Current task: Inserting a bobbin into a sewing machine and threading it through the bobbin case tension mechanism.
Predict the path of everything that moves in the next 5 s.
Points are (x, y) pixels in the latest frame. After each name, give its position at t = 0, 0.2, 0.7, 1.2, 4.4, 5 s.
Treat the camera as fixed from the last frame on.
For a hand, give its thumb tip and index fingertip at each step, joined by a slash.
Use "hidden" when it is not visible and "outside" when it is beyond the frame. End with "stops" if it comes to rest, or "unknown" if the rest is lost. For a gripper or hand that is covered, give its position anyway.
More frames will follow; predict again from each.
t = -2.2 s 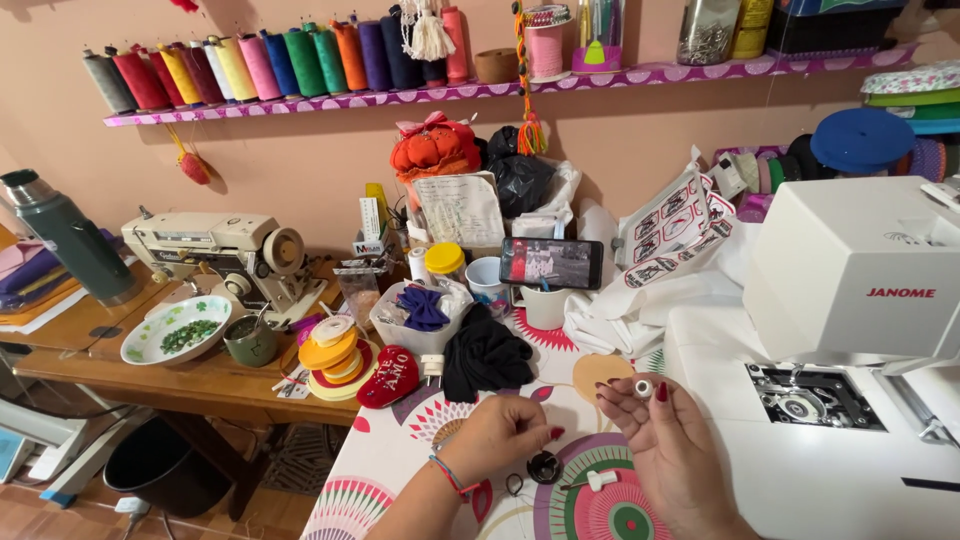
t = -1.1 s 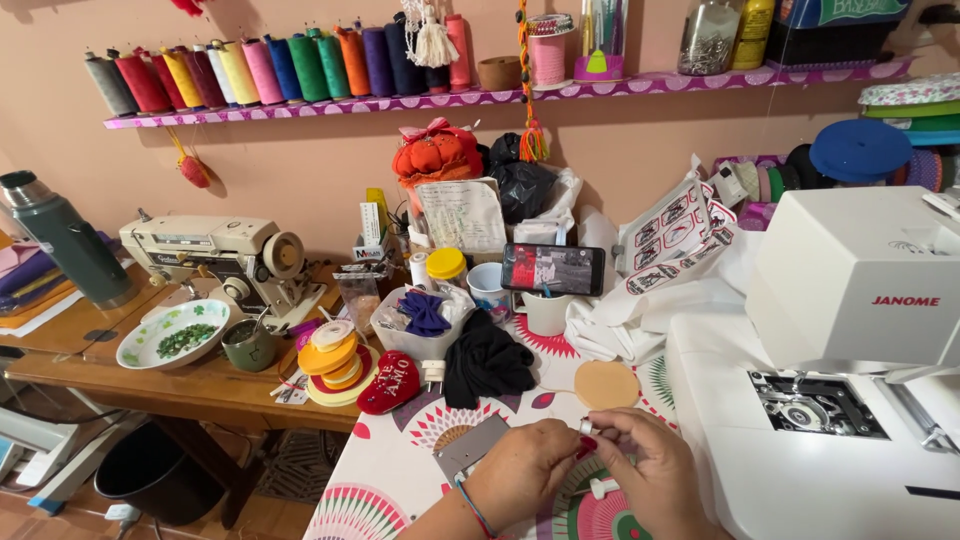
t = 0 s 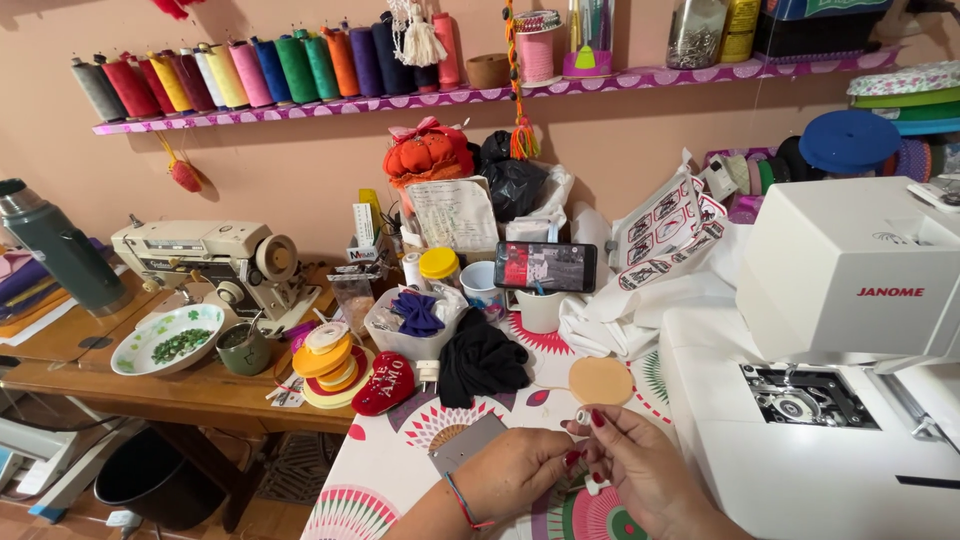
small white thread bobbin: (583, 415) (585, 415) (575, 434) (573, 441) hidden hidden
left hand: (568, 461)/(565, 472) (576, 468)/(566, 481) (558, 443)/(550, 430) (576, 454)/(564, 449) unknown
right hand: (596, 424)/(585, 415) (599, 415)/(583, 420) (582, 446)/(572, 419) (586, 454)/(576, 423) unknown

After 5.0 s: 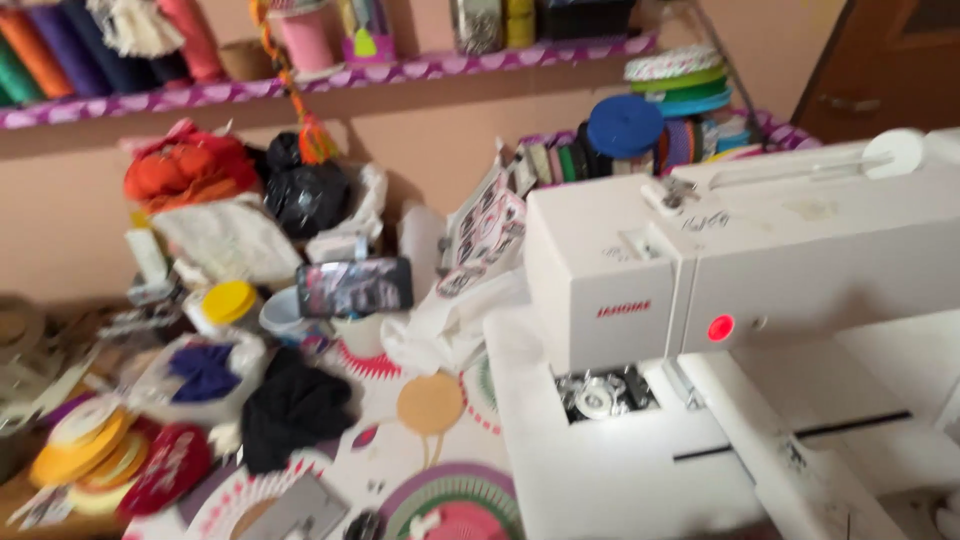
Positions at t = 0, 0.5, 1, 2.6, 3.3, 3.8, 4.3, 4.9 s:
round black bobbin case: (365, 526) (365, 526) (365, 526) hidden (591, 464) (583, 462) (583, 471) (589, 455)

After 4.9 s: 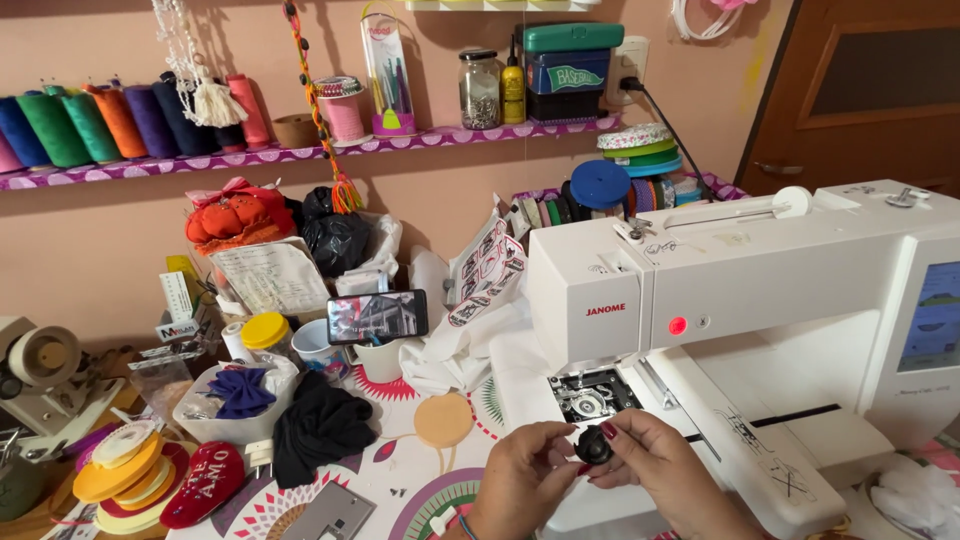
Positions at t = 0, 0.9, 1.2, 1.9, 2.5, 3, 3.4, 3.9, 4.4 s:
round black bobbin case: (594, 445) hidden hidden (580, 411) (581, 433) (598, 408) (581, 404) stops
left hand: (580, 466)/(578, 433) (558, 461)/(566, 451) (557, 460)/(562, 450) (558, 465)/(557, 419) stops
right hand: (607, 431)/(595, 441) (606, 384)/(620, 410) (608, 390)/(613, 412) (599, 402)/(593, 410) (595, 435)/(591, 412) (595, 424)/(605, 400) (586, 409)/(601, 418) (583, 411)/(609, 419) (592, 416)/(612, 407)

